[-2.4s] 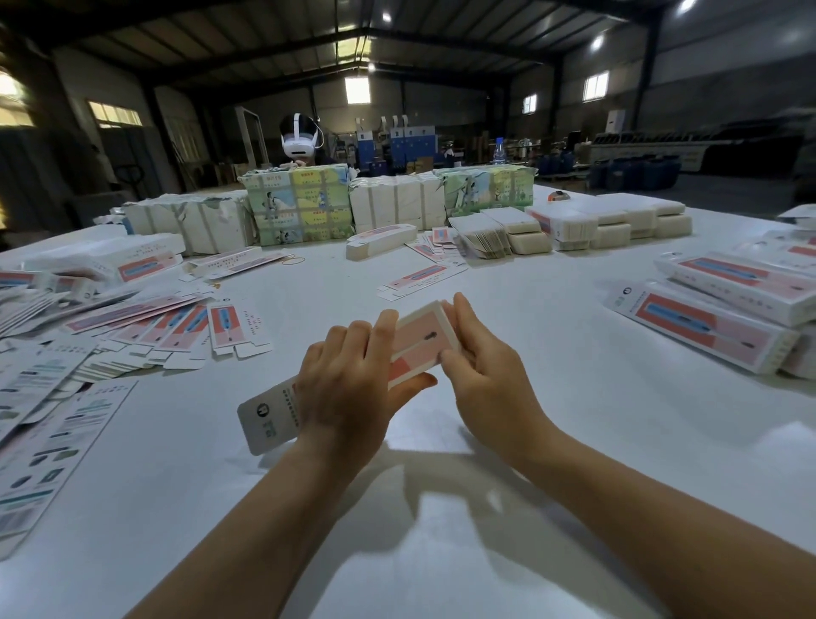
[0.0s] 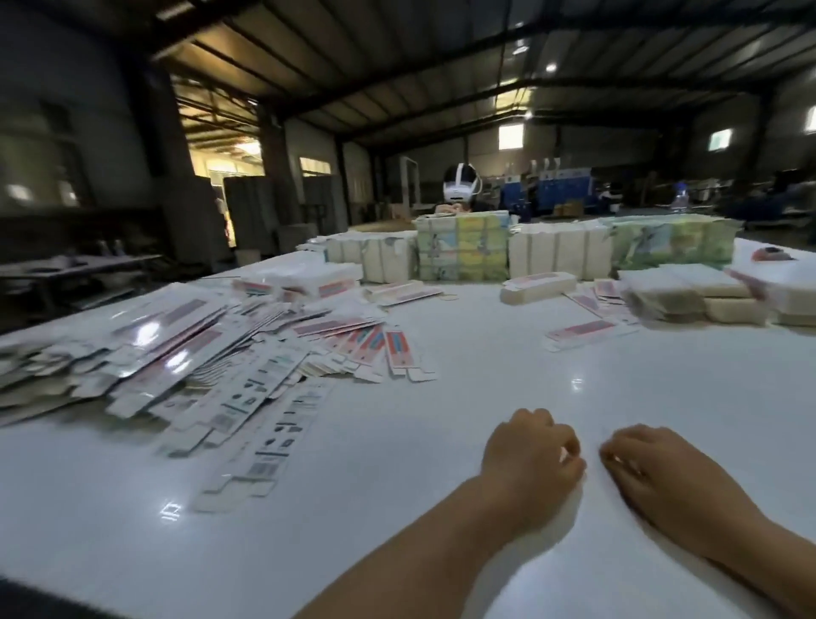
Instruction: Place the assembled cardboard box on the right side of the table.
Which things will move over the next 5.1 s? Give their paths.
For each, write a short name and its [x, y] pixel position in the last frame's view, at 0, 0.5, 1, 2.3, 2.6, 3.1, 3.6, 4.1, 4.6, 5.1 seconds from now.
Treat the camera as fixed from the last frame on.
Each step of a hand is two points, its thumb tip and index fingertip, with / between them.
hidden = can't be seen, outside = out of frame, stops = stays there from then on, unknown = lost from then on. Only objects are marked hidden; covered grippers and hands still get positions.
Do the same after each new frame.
white and pink cardboard box: [240, 393] hidden hidden [542, 446] [529, 451] [532, 435] [505, 438] [513, 429] [511, 432] [515, 448]

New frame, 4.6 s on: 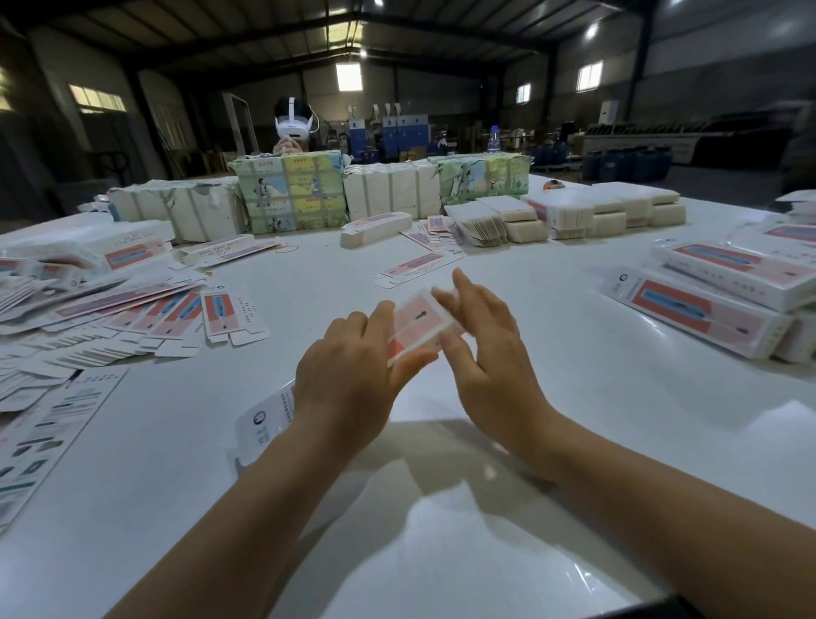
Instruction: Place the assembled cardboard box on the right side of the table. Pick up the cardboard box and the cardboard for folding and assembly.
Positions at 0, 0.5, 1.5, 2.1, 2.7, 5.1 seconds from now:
left hand: [432, 343]/[389, 302] [447, 361]/[395, 334] [440, 357]/[388, 308] [439, 355]/[385, 319] [444, 350]/[386, 322] unknown
right hand: [442, 322]/[449, 263] [455, 324]/[438, 307] [457, 305]/[445, 295] [450, 330]/[440, 293] [448, 324]/[438, 306] unknown

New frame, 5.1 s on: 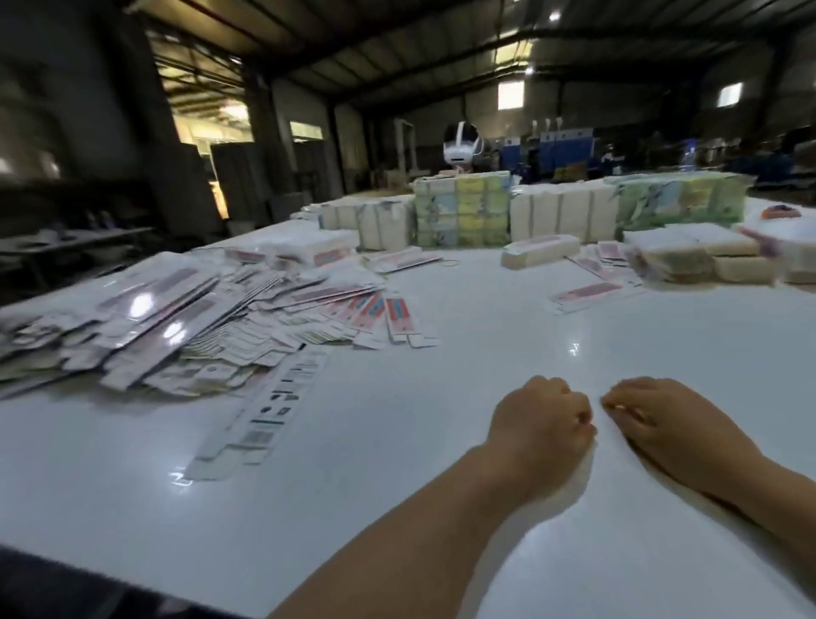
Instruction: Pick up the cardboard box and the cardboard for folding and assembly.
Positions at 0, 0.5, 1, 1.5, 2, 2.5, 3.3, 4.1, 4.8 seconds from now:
white and pink cardboard box: [265, 415] [351, 413] [445, 411] [548, 409] [542, 405] [526, 391] [524, 385] [523, 392] [522, 408]

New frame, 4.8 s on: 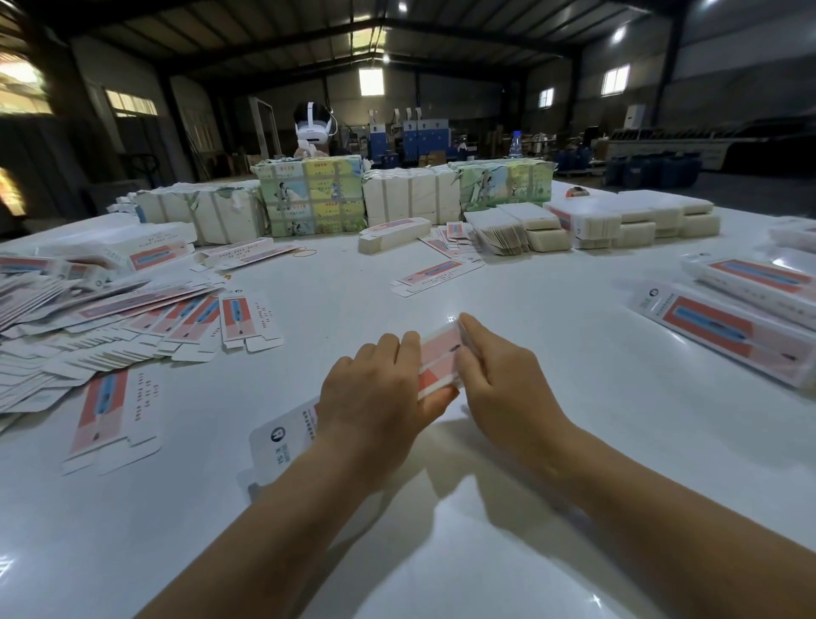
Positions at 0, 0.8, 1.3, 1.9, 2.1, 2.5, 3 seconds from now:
white and pink cardboard box: [361, 402] [365, 384] [367, 388] [365, 395] stops
left hand: [451, 385]/[408, 359] [437, 386]/[402, 330] [442, 388]/[402, 335] [444, 384]/[398, 341] [442, 389]/[395, 343] [447, 392]/[404, 344] [455, 384]/[406, 342]
right hand: [460, 337]/[444, 321] [474, 335]/[459, 318] [484, 321]/[458, 344] [469, 330]/[447, 332] [469, 332]/[449, 334] [470, 329]/[463, 357] [466, 330]/[461, 304]

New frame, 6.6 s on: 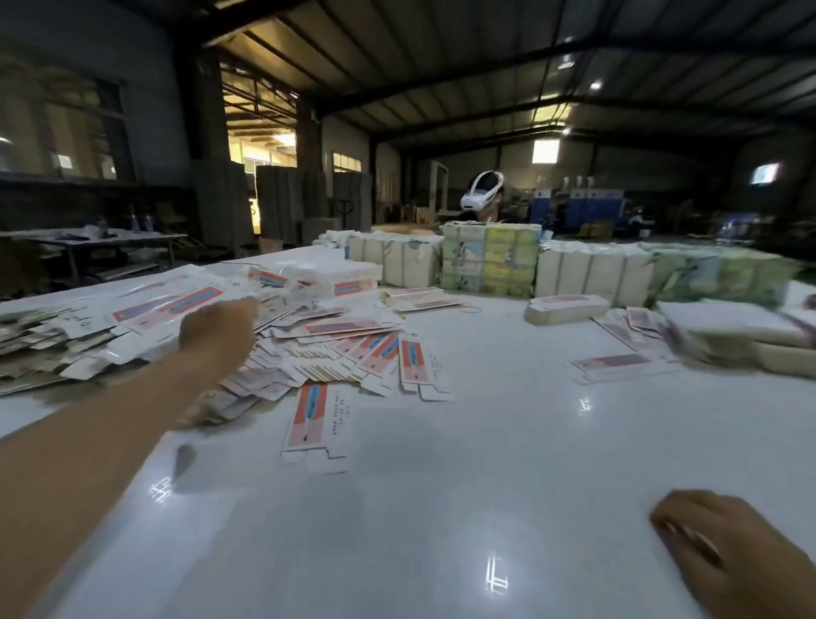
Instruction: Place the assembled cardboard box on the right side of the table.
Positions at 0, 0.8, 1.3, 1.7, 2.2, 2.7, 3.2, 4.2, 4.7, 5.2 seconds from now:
white and pink cardboard box: hidden [608, 487] [664, 490] [657, 524] [688, 549] [632, 495] [610, 485] [593, 506] [576, 514] [571, 524]

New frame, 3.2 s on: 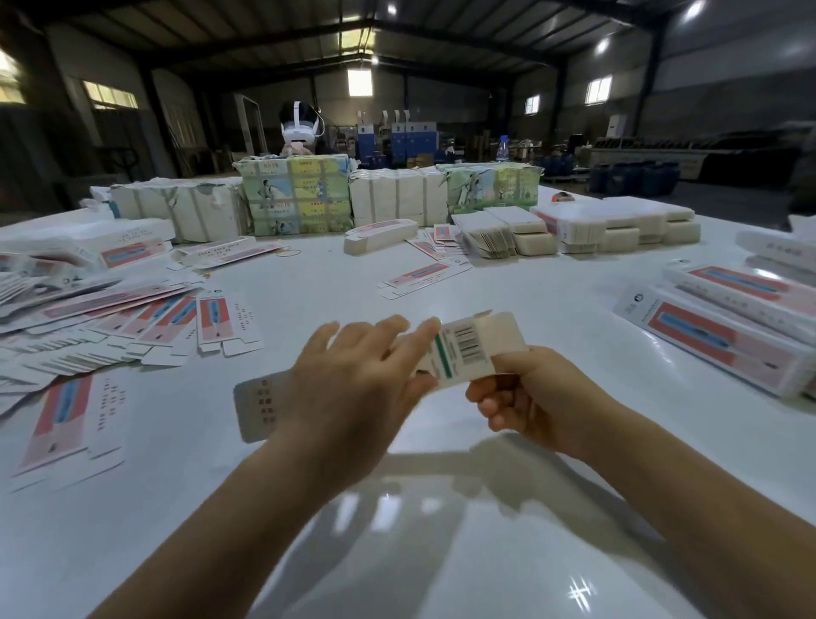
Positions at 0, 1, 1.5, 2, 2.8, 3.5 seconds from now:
white and pink cardboard box: [383, 374] [362, 397] [353, 409] [358, 420] [350, 400] [359, 387]
left hand: [428, 383]/[424, 317] [439, 394]/[400, 339] [428, 403]/[391, 344] [451, 408]/[412, 350] [414, 410]/[398, 334] [416, 401]/[401, 326]
right hand: [480, 368]/[456, 373] [479, 365]/[453, 357] [462, 356]/[464, 292] [472, 362]/[457, 336] [465, 358]/[443, 348] [481, 349]/[455, 343]

